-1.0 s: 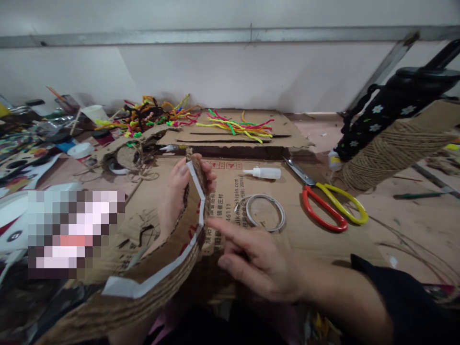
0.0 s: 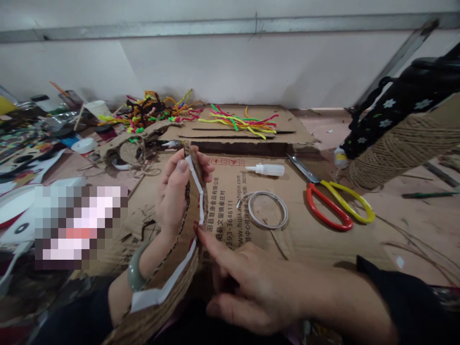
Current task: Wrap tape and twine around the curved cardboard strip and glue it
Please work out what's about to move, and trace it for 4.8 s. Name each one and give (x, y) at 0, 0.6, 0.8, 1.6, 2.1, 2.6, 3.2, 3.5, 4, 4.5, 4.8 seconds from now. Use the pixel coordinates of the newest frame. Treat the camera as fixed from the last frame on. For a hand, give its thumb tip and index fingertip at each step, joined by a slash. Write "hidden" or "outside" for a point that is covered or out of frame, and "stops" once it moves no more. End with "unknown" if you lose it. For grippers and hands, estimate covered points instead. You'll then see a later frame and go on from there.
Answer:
curved cardboard strip with white tape and twine: (184, 259) (220, 251) (230, 248) (234, 247) (241, 252) (239, 249) stops
left hand: (193, 148)/(195, 150) (250, 183)/(248, 179) (260, 193)/(256, 188) (259, 194)/(254, 186) (257, 197)/(250, 184) (256, 197)/(251, 183) (256, 197)/(252, 183) (257, 198)/(251, 184) stops
right hand: (211, 320)/(192, 233) (252, 188)/(247, 179) (252, 191)/(249, 188) (257, 180)/(258, 181) (251, 186)/(254, 196) (255, 188)/(254, 200) (253, 190)/(253, 196) (254, 190)/(254, 197) (256, 192)/(256, 199) stops

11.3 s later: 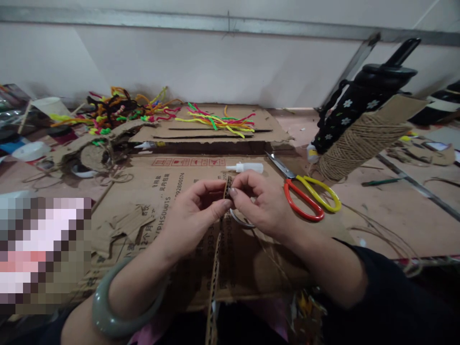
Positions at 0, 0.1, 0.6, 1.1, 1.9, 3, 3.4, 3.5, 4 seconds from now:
curved cardboard strip with white tape and twine: (216, 257) (216, 257) (211, 253) (205, 255) (201, 254) (201, 255) (205, 255) (207, 254) (212, 255)
left hand: (237, 202)/(229, 188) (236, 200)/(230, 188) (234, 197)/(231, 186) (234, 191)/(232, 186) (229, 190)/(231, 183) (232, 191)/(231, 184) (239, 198)/(236, 192) (240, 200)/(237, 193) (242, 203)/(239, 194)
right hand: (231, 191)/(234, 197) (231, 191)/(235, 197) (231, 190)/(236, 196) (231, 190)/(234, 195) (231, 191)/(220, 184) (231, 190)/(230, 198) (235, 190)/(224, 190) (235, 188)/(225, 190) (235, 188)/(228, 188)

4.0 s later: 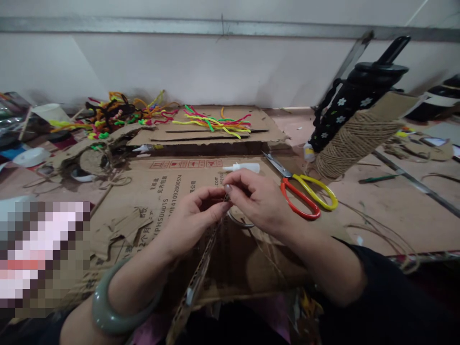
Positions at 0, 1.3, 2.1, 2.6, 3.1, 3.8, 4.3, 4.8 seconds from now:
left hand: (236, 203)/(233, 194) (228, 195)/(223, 185) (228, 198)/(223, 187) (226, 197)/(223, 185) (227, 200)/(223, 187) stops
right hand: (229, 188)/(223, 188) (224, 189)/(228, 194) (225, 190)/(226, 197) (221, 192)/(225, 196) (221, 193)/(226, 197) stops

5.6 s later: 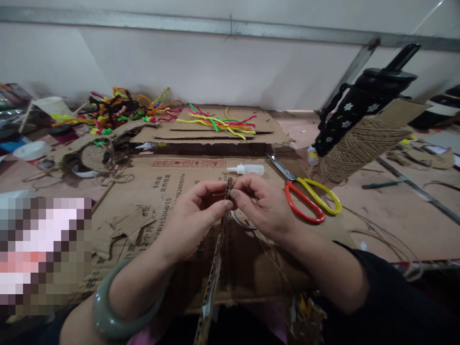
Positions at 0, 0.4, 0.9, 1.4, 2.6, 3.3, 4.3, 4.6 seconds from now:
left hand: (237, 201)/(230, 190) (237, 203)/(229, 187) (238, 202)/(232, 189) (235, 197)/(230, 190) (228, 195)/(231, 196) (208, 183)/(208, 186) (224, 192)/(229, 181) (234, 195)/(232, 183)
right hand: (231, 192)/(234, 199) (230, 193)/(231, 198) (235, 195)/(236, 201) (233, 196)/(235, 202) (229, 194)/(225, 193) (224, 197)/(222, 200) (226, 191)/(223, 194) (229, 192)/(230, 196)

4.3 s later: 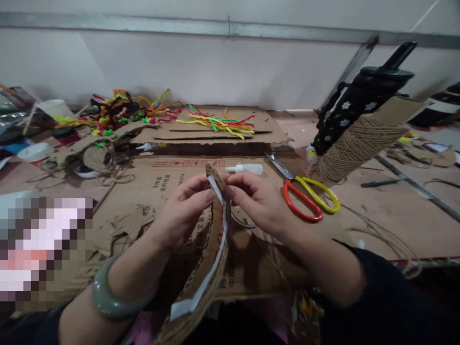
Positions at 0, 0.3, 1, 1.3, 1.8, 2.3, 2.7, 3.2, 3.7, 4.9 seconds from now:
left hand: (221, 190)/(226, 179) (230, 193)/(229, 181) (233, 197)/(234, 182) (234, 197)/(235, 183) (232, 198)/(232, 184) (233, 198)/(234, 185) (234, 200)/(236, 185) (233, 199)/(234, 184) (233, 200)/(234, 186) (233, 201)/(231, 182)
right hand: (223, 190)/(221, 192) (226, 191)/(228, 194) (229, 189)/(229, 196) (230, 188)/(231, 195) (228, 189)/(228, 192) (228, 188)/(228, 191) (229, 187)/(229, 191) (227, 188)/(228, 192) (227, 188)/(229, 192) (230, 190)/(229, 196)

